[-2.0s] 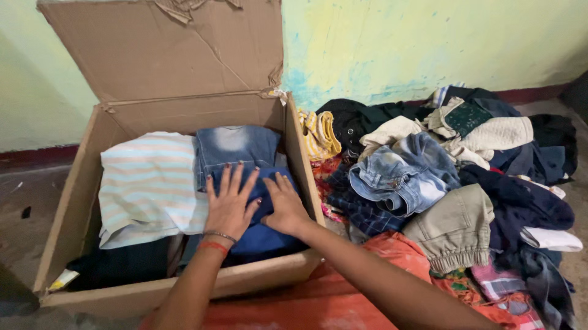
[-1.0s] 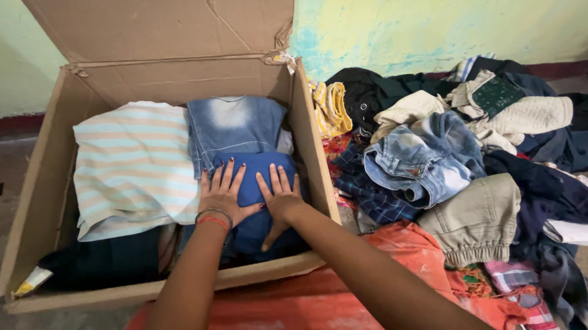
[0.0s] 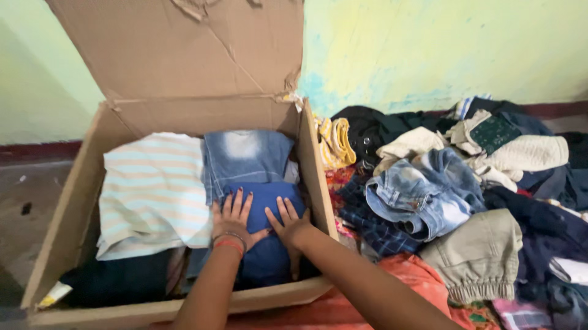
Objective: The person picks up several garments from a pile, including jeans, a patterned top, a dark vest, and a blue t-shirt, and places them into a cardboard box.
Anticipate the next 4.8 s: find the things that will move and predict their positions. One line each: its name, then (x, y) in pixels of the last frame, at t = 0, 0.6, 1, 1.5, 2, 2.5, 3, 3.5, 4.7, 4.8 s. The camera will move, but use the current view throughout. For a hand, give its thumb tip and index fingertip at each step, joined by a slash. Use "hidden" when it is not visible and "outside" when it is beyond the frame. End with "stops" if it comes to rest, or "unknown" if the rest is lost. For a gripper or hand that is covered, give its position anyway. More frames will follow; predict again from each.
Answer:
light blue embroidered jeans: (424, 192) (424, 192) (424, 192) (424, 192) (422, 186) (416, 188) (383, 182) (359, 155) (336, 99) (334, 99)
left hand: (269, 232)/(249, 193) (267, 206)/(257, 194) (310, 165)/(307, 161) (361, 168)/(356, 153) (385, 208)/(362, 179) (412, 189)/(368, 141) (348, 148)/(352, 138) (328, 125)/(330, 122) (379, 115)/(363, 100) (367, 120)/(350, 98)
right hand: (298, 278)/(267, 210) (300, 231)/(283, 203) (320, 196)/(314, 172) (368, 209)/(364, 170) (404, 206)/(395, 186) (390, 150)/(386, 139) (395, 168)/(397, 110) (410, 185)/(409, 163) (397, 43)/outside (399, 58)/(386, 6)

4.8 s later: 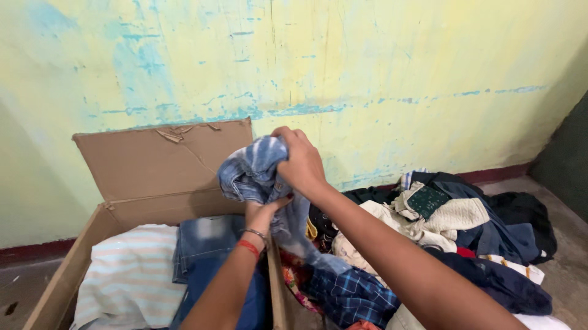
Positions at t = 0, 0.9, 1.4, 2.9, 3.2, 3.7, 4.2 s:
light blue embroidered jeans: (271, 186) (273, 218) (286, 219) (284, 234) (283, 228) (270, 230) (266, 228)
left hand: (288, 199)/(279, 185) (239, 171)/(231, 170) (233, 155)/(237, 160) (246, 202)/(244, 186) (228, 176)/(230, 173) (214, 153)/(218, 151) (196, 155)/(199, 156)
right hand: (289, 162)/(275, 137) (288, 208)/(291, 183) (320, 173)/(321, 152) (299, 176)/(300, 166) (308, 167)/(305, 156) (319, 193)/(319, 182) (326, 184)/(319, 178)

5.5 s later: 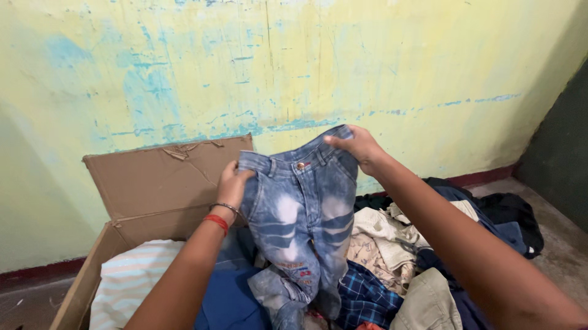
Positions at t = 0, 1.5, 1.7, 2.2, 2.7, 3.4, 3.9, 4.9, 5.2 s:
light blue embroidered jeans: (301, 225) (293, 232) (292, 231) (291, 235) (294, 229) (287, 234) (288, 225) (295, 210) (286, 220)
left hand: (252, 171)/(251, 165) (221, 183)/(216, 186) (219, 180)/(221, 186) (220, 183)/(225, 179) (254, 158)/(245, 154) (257, 161)/(249, 155) (249, 156)/(246, 144) (294, 175)/(303, 178) (272, 160)/(281, 166)
right hand: (328, 141)/(330, 136) (328, 148)/(328, 155) (327, 145)/(327, 152) (326, 166)/(323, 156) (291, 161)/(298, 146) (276, 178)/(276, 159) (286, 191)/(282, 179) (289, 157)/(302, 126) (293, 160)/(308, 154)

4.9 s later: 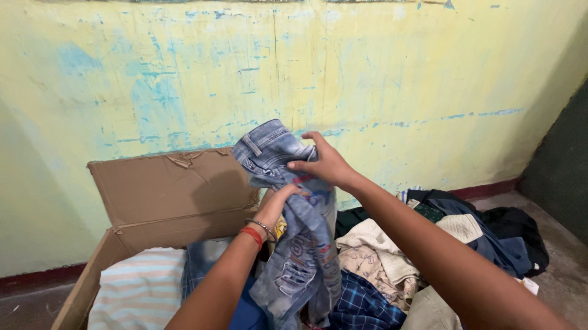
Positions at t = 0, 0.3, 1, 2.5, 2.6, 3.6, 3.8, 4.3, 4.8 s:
light blue embroidered jeans: (296, 220) (287, 230) (300, 194) (286, 210) (285, 210) (319, 226) (320, 240) (293, 217) (296, 207)
left hand: (296, 186)/(304, 188) (274, 170)/(283, 176) (275, 126)/(289, 129) (233, 151)/(254, 161) (233, 152)/(249, 162) (271, 162)/(299, 172) (274, 158)/(301, 166) (258, 163)/(274, 166) (260, 163)/(267, 166)
right hand: (291, 168)/(305, 138) (295, 171)/(310, 166) (324, 178)/(324, 172) (281, 215)/(302, 212) (279, 216)/(302, 208) (301, 162)/(301, 152) (293, 177)/(292, 166) (296, 228)/(292, 212) (313, 199)/(310, 192)

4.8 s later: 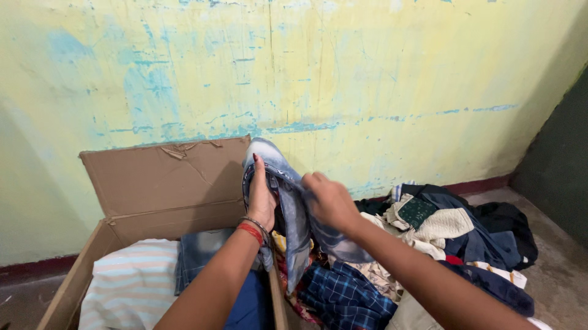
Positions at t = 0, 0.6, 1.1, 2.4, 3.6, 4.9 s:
light blue embroidered jeans: (292, 202) (288, 212) (297, 220) (306, 198) (262, 189) (272, 206)
left hand: (256, 158)/(263, 160) (259, 173)/(269, 172) (264, 180)/(273, 181) (285, 185)/(261, 154) (233, 167)/(240, 167) (231, 158)/(237, 164)
right hand: (309, 193)/(306, 187) (309, 177)/(311, 180) (315, 179)/(308, 185) (310, 152)/(308, 141) (283, 221)/(285, 200) (285, 192)/(284, 183)

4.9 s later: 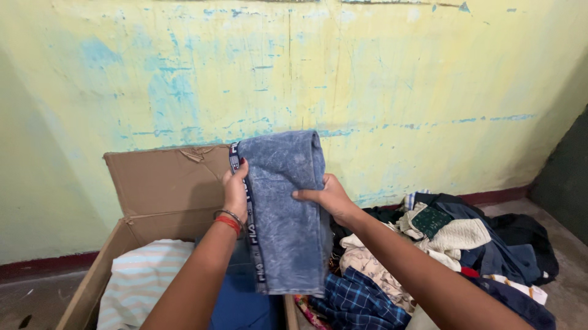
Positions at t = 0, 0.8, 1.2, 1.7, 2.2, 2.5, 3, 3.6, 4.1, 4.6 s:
light blue embroidered jeans: (283, 209) (306, 231) (285, 227) (280, 217) (283, 221) (292, 204) (279, 205) (260, 210) (242, 233) (211, 267)
left hand: (244, 160)/(249, 166) (288, 195)/(298, 192) (258, 189)/(268, 188) (237, 179)/(247, 173) (237, 175)/(249, 175) (272, 200)/(260, 187) (266, 195)/(237, 158) (242, 186)/(238, 177) (220, 203)/(224, 197) (177, 252)/(184, 247)
right hand: (296, 196)/(296, 187) (271, 188)/(265, 170) (284, 206)/(278, 203) (306, 183)/(296, 197) (300, 179)/(293, 181) (314, 160)/(308, 161) (303, 160)/(288, 168) (275, 219)/(278, 192) (264, 233)/(271, 203) (237, 246)/(237, 244)

